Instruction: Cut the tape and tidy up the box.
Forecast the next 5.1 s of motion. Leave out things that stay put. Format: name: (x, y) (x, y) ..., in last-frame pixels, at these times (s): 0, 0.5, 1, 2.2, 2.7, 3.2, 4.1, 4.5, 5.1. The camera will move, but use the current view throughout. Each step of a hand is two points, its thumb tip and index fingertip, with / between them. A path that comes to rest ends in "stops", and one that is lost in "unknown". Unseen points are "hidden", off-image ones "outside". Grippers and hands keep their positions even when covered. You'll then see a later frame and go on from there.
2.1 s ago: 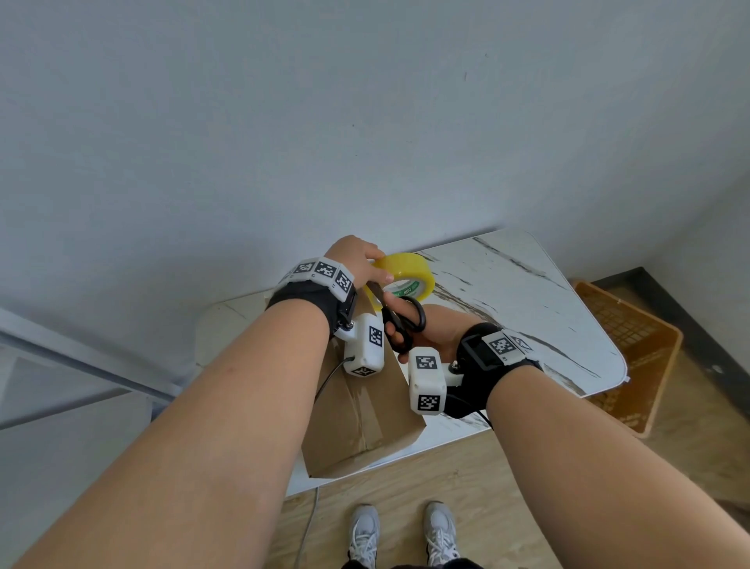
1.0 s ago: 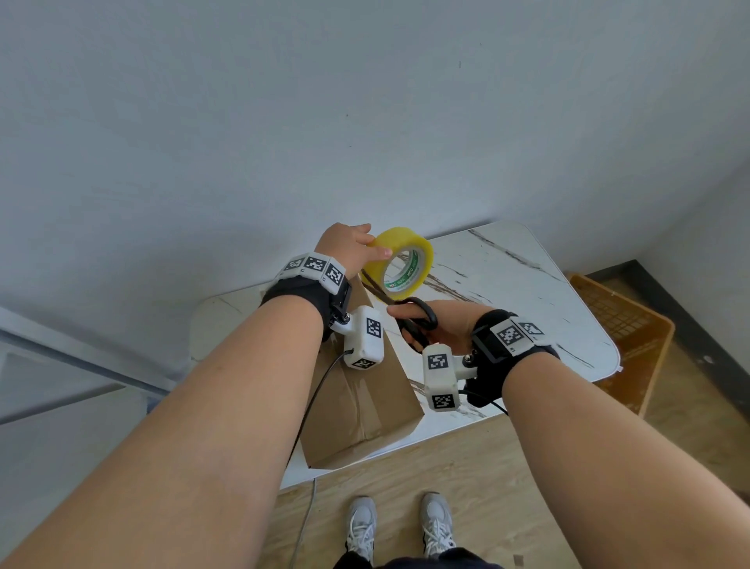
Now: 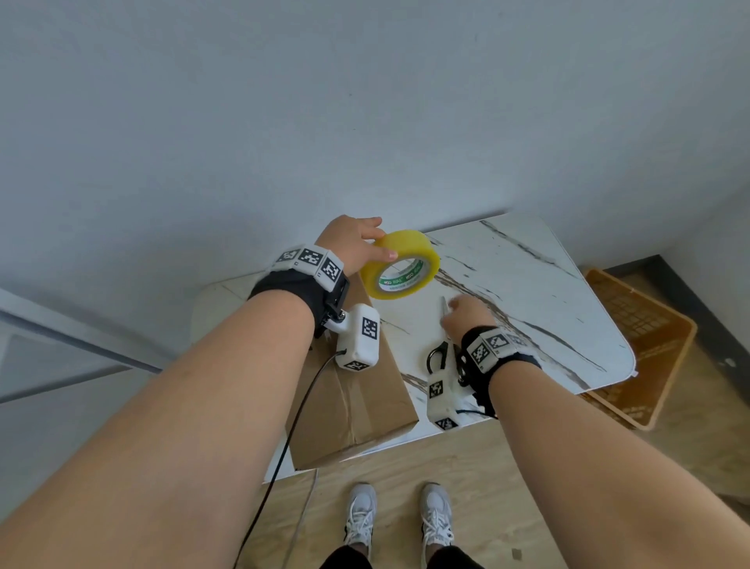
brown cardboard box: (349, 381) (349, 381) (354, 376) (333, 358) (332, 357) (343, 357) (343, 361) (323, 303) (302, 288)
yellow tape roll: (401, 265) (414, 282) (448, 313) (426, 371) stops
black-handled scissors: (444, 340) (445, 358) stops
left hand: (396, 253)/(385, 231) (397, 246)/(390, 223) (353, 279)/(358, 241) (274, 276)/(293, 257) (275, 273)/(291, 257) (291, 268)/(294, 273) (291, 270)/(288, 283) (247, 261)/(249, 281) (206, 281)/(199, 292)
right hand: (450, 321)/(449, 318) (410, 290)/(428, 269) (457, 332)/(450, 316) (325, 246)/(314, 242) (325, 260)/(330, 253) (366, 253)/(364, 252) (354, 264)/(369, 261) (371, 251)/(377, 245) (363, 254)/(382, 216)

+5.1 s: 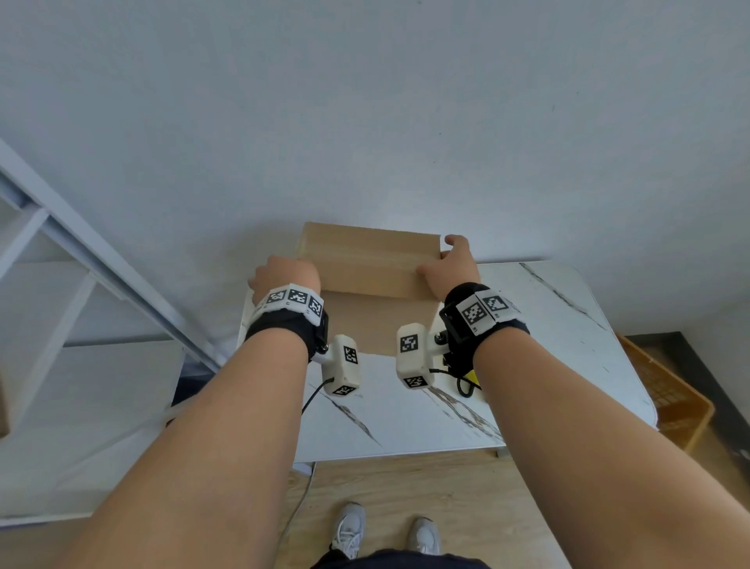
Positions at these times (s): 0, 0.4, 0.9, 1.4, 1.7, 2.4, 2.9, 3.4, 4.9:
brown cardboard box: (370, 285) (373, 281) (380, 284) (387, 280) (397, 289) (390, 283) stops
yellow tape roll: (471, 378) (471, 378) (498, 357) (505, 353) (528, 338) (584, 291) (567, 286) (575, 278) (574, 302)
left hand: (291, 264)/(279, 273) (383, 267)/(371, 242) (421, 293)/(410, 251) (419, 293)/(412, 245) (450, 274)/(452, 238) (525, 277)/(517, 238) (495, 250)/(496, 234) (496, 245)/(499, 248) (484, 257)/(481, 257)
right hand: (429, 266)/(449, 238) (458, 262)/(459, 243) (494, 350)/(486, 343) (488, 373)/(476, 362) (518, 346)/(503, 342) (549, 310)/(527, 279) (541, 312)/(523, 275) (546, 300)/(527, 265) (545, 310)/(527, 281)

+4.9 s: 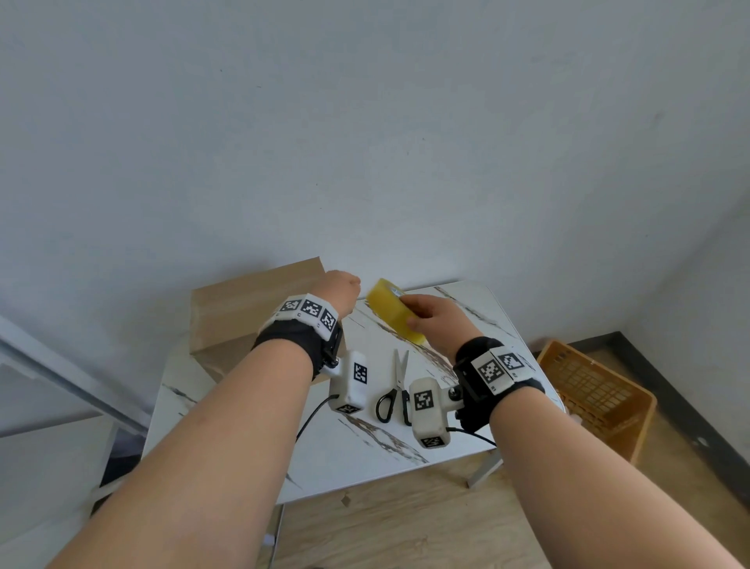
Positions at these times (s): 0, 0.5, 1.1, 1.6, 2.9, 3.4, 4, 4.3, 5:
yellow tape roll: (396, 311) (390, 309) (400, 336) (391, 355) (347, 327) (345, 330) (345, 331) (345, 332) (345, 352)
left hand: (356, 285)/(360, 285) (360, 281)/(364, 289) (359, 258)/(360, 267) (327, 248)/(331, 259) (306, 255)/(304, 261) (308, 257)/(297, 262) (299, 249)/(314, 255) (309, 266)/(313, 276) (316, 271)/(314, 273)
right hand: (412, 325)/(399, 300) (408, 321)/(393, 297) (402, 299)/(416, 330) (372, 307)/(390, 334) (345, 287)/(354, 297) (343, 293)/(352, 304) (340, 293)/(350, 305) (340, 294)/(351, 305) (345, 316)/(353, 332)

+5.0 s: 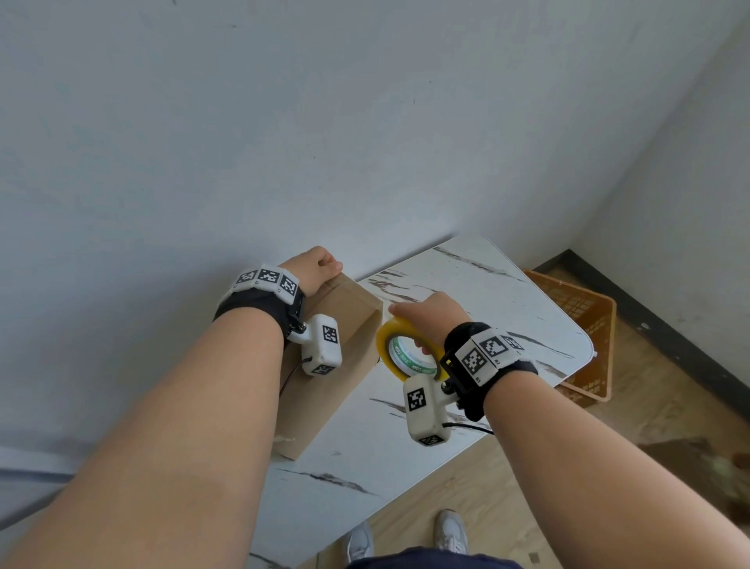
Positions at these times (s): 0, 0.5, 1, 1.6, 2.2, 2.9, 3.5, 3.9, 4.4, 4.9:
brown cardboard box: (326, 364) (328, 364) (322, 364) (337, 380) (352, 396) (369, 398) (368, 393) (373, 401) (378, 413) (379, 412)
yellow tape roll: (409, 351) (403, 347) (401, 343) (407, 329) (386, 298) (394, 291) stops
black-handled scissors: (443, 373) (443, 373) (443, 373) (443, 373) (443, 373) (443, 373) (438, 363) (434, 325) (412, 298) (420, 336)
left hand: (339, 265)/(330, 265) (336, 260)/(331, 254) (324, 272)/(322, 259) (373, 288)/(373, 286) (355, 287)/(357, 287) (354, 288)/(356, 288) (353, 286)/(351, 289) (352, 288)/(357, 288) (348, 290)/(352, 290) (347, 288)/(339, 293)
right hand: (395, 310)/(411, 326) (384, 305)/(403, 328) (378, 297)/(381, 319) (399, 308)/(402, 304) (387, 280)/(375, 283) (429, 336)/(437, 339) (440, 382)/(449, 388) (425, 340)/(435, 352) (396, 294)/(410, 321) (406, 323)/(425, 367)

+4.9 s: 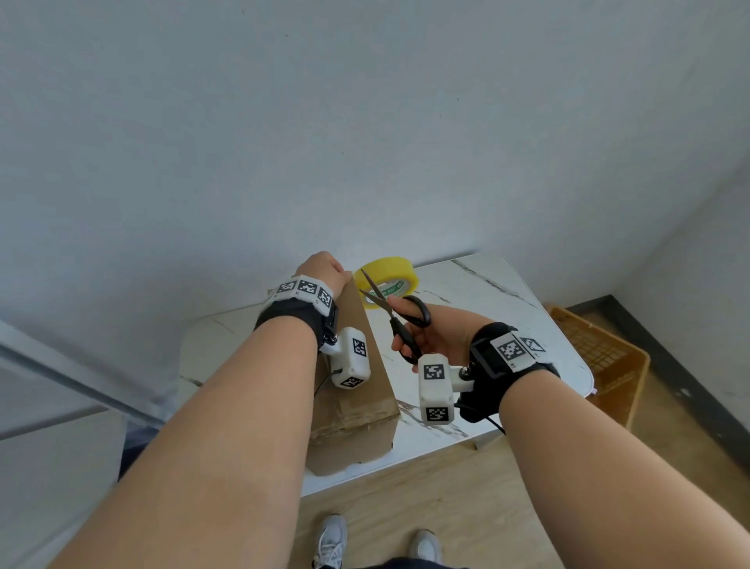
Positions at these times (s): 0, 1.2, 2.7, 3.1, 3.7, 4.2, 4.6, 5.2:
yellow tape roll: (387, 280) (382, 271) (379, 265) (391, 266) (436, 337) (421, 354) stops
black-handled scissors: (394, 313) (378, 303) (429, 354) (431, 378) stops
left hand: (349, 270)/(343, 274) (384, 275)/(365, 280) (382, 272)/(379, 262) (391, 279)/(395, 267) (342, 258)/(357, 256) (310, 277)/(317, 263) (318, 296)/(316, 287) (317, 294)/(321, 286)
right hand: (387, 303)/(397, 346) (364, 290)/(374, 324) (439, 360)/(442, 370) (405, 298)/(401, 258) (445, 352)/(433, 339) (421, 318)/(415, 319) (344, 277)/(336, 271) (347, 295)/(350, 288)

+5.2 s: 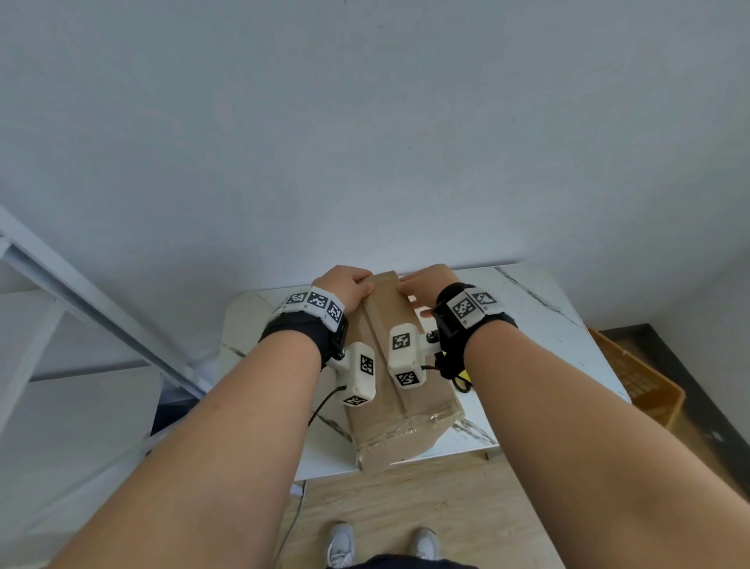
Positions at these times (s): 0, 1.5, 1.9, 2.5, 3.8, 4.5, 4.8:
brown cardboard box: (395, 373) (346, 309) (340, 285) (345, 316) (319, 283) (313, 264) (313, 264)
left hand: (370, 283)/(373, 276) (270, 276)/(274, 297) (260, 278)/(266, 310) (264, 347)/(260, 357) (276, 325)/(273, 332) unknown
right hand: (399, 288)/(400, 281) (408, 260)/(416, 291) (408, 244)/(411, 271) (401, 318)/(411, 324) (378, 316)/(381, 300) (444, 320)/(446, 308) (496, 350)/(501, 343)

